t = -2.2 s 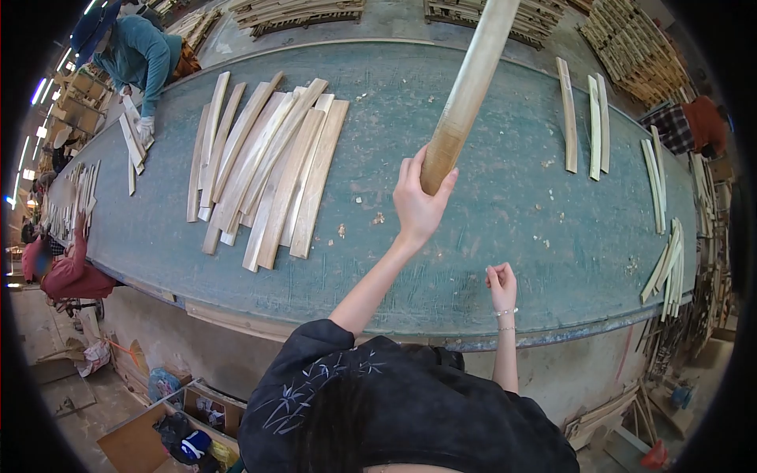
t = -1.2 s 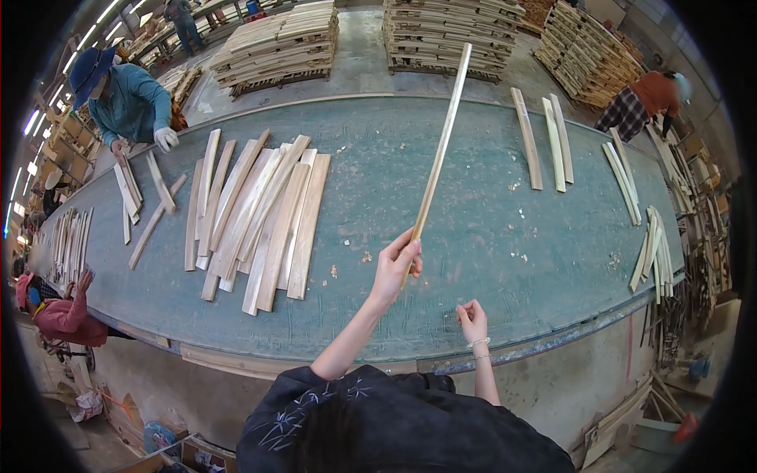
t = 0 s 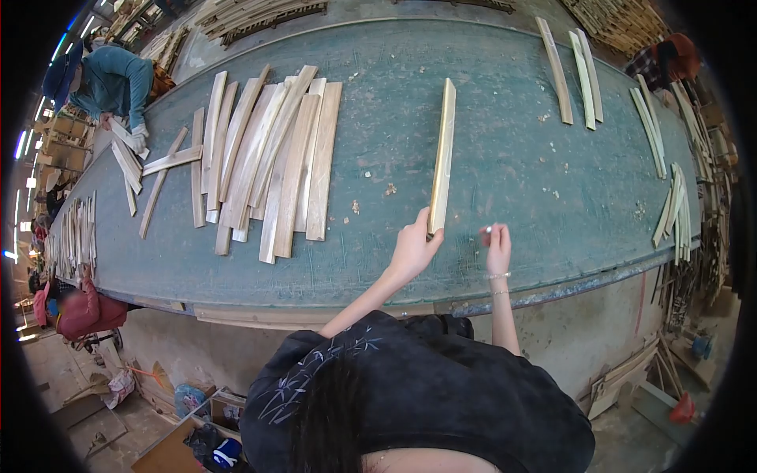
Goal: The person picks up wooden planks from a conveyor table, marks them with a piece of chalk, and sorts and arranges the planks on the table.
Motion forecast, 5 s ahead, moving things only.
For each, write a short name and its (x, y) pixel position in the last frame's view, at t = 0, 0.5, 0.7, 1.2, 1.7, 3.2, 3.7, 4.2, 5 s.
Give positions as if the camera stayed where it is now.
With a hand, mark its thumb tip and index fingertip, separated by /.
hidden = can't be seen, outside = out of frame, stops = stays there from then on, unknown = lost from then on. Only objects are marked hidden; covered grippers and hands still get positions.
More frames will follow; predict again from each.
white chalk piece: (488, 229) (470, 215) (468, 223) (383, 192) (407, 187) (445, 254) (420, 246) (434, 283) (418, 254)
pale yellow wooden plank: (444, 156) (435, 178) (434, 179) (414, 220) (415, 222) (442, 234) (429, 227) (418, 228) (419, 235)
left hand: (442, 232)/(434, 215) (406, 259)/(404, 227) (400, 252)/(402, 217) (378, 272)/(382, 255) (386, 277)/(384, 254) (403, 306)/(420, 266) (392, 296)/(395, 254) (382, 271)/(388, 241) (376, 272)/(396, 260)
right hand: (492, 226)/(487, 234) (479, 211)/(468, 216) (477, 219)/(465, 224) (387, 185)/(387, 186) (413, 180)/(411, 183) (452, 256)/(453, 255) (424, 249)/(426, 249) (437, 280)/(440, 285) (423, 256)/(427, 259)

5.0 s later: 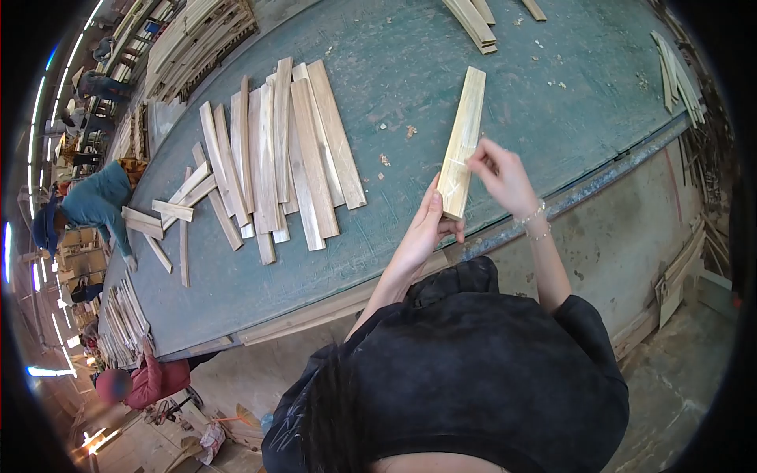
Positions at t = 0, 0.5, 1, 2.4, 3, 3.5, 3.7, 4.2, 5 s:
white chalk piece: (467, 162) (478, 126) (542, 149) (616, 148) (612, 137) (609, 130) (605, 137) (583, 134) (469, 190)
pale yellow wooden plank: (461, 142) (458, 151) (449, 148) outside outside outside outside outside (320, 26)
small bunch of wooden planks: (471, 19) (471, 19) (471, 19) (471, 19) outside outside outside outside (304, 39)
left hand: (435, 191)/(447, 178) (443, 201)/(449, 182) (437, 212)/(441, 190) outside outside outside outside (395, 13)/(347, 12) (324, 225)/(290, 214)
right hand: (472, 161)/(477, 164) (482, 126)/(488, 126) (545, 145)/(549, 158) (618, 141)/(618, 151) (615, 131)/(615, 142) (612, 123)/(612, 134) (608, 129)/(609, 140) (585, 122)/(586, 135) (471, 177)/(475, 190)

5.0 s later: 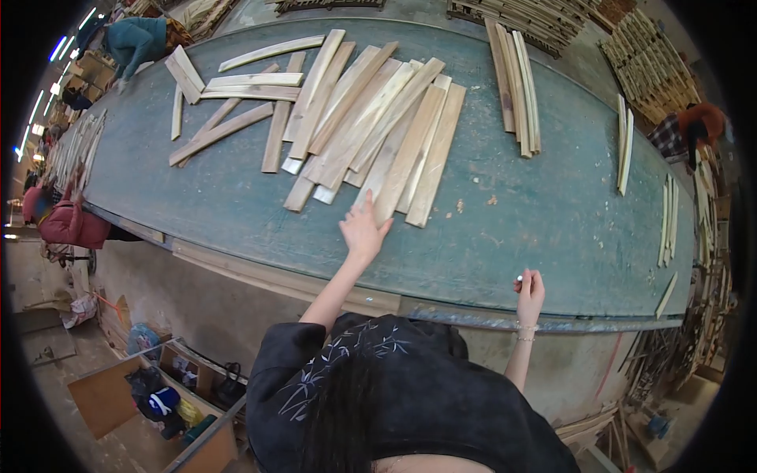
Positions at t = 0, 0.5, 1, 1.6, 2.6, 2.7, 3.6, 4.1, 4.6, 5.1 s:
white chalk piece: (519, 278) (468, 255) (495, 261) (443, 219) (427, 218) (430, 228) (416, 226) (400, 172) (443, 217) (443, 264)
tan wooden plank: (408, 154) (416, 156) (496, 94) stops
light wooden plank: (438, 155) (438, 155) (438, 155) (447, 164) (415, 200) (424, 209) (457, 230) stops
grayish wooden plank: (381, 169) (381, 169) (381, 169) (381, 169) (381, 169) (381, 169) (386, 186) (392, 196) (390, 191) (446, 212)
left hand: (384, 220)/(366, 189) (400, 230)/(384, 195) (471, 185)/(444, 144) (430, 185)/(433, 184) (390, 264)/(389, 274) (378, 246)/(366, 223) (355, 237)/(383, 258) (375, 264)/(374, 259) (374, 257)/(373, 254) (390, 209)/(377, 178)
right hand: (528, 270)/(522, 280) (476, 247)/(471, 258) (505, 254)/(496, 264) (444, 211)/(431, 214) (431, 211)/(418, 220) (435, 219)/(422, 227) (425, 219)/(414, 227) (407, 170)/(411, 169) (433, 219)/(436, 222) (452, 261)/(441, 262)

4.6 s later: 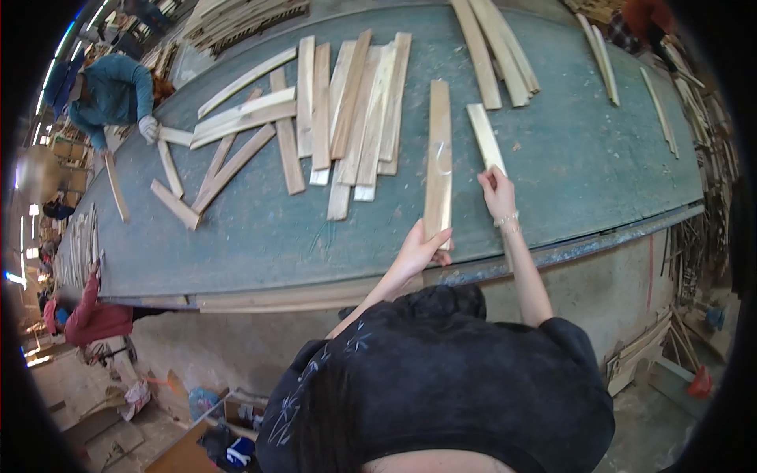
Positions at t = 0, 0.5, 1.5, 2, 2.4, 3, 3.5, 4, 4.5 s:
white chalk piece: (486, 174) (501, 216) (550, 240) (529, 238) (467, 231) (484, 209) (469, 227) (490, 240) (510, 242)
grayish wooden plank: (439, 164) (486, 169) (573, 201) stops
pale streaked wooden plank: (394, 95) (394, 95) (394, 95) (389, 108) (444, 203) (475, 202) stops
whitish wooden plank: (376, 112) (376, 112) (376, 112) (376, 112) (362, 112) (457, 196) stops
brown wooden plank: (350, 93) (350, 93) (350, 93) (350, 93) (350, 93) (350, 93) (349, 108) (379, 129) (457, 199)
left hand: (449, 229)/(443, 227) (437, 183)/(413, 158) (360, 146)/(346, 126) (381, 173)/(374, 171) (365, 168)/(344, 143) (400, 219)/(381, 204) (332, 149)/(358, 153) (358, 192)/(388, 200) (411, 220)/(388, 193)
right hand: (478, 179)/(482, 181) (509, 210)/(499, 215) (555, 235)/(549, 237) (536, 235)/(524, 233) (471, 226)/(463, 233) (492, 202)/(484, 196) (478, 218)/(462, 222) (500, 232)/(484, 235) (520, 237)/(508, 237)

